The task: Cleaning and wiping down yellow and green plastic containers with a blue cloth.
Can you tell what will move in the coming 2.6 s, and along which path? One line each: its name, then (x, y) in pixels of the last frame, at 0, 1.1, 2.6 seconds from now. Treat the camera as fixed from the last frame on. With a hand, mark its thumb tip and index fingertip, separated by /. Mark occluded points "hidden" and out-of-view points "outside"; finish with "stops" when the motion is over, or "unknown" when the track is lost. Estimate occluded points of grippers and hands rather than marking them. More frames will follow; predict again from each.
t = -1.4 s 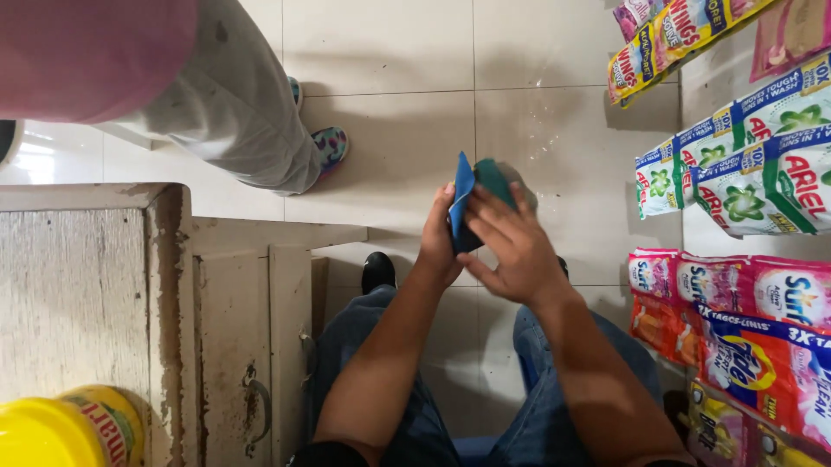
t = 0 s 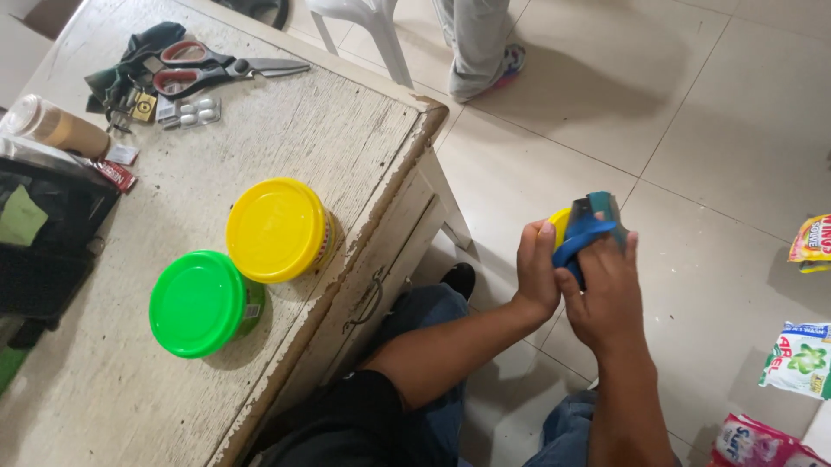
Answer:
blue cloth: (587, 235) (600, 253) (605, 264)
small yellow plastic container: (562, 231) (584, 235) (600, 237)
left hand: (539, 223)/(553, 225) (577, 221)/(587, 238) (585, 226)/(624, 238)
right hand: (550, 269)/(564, 244) (587, 277)/(606, 244) (580, 283)/(613, 245)

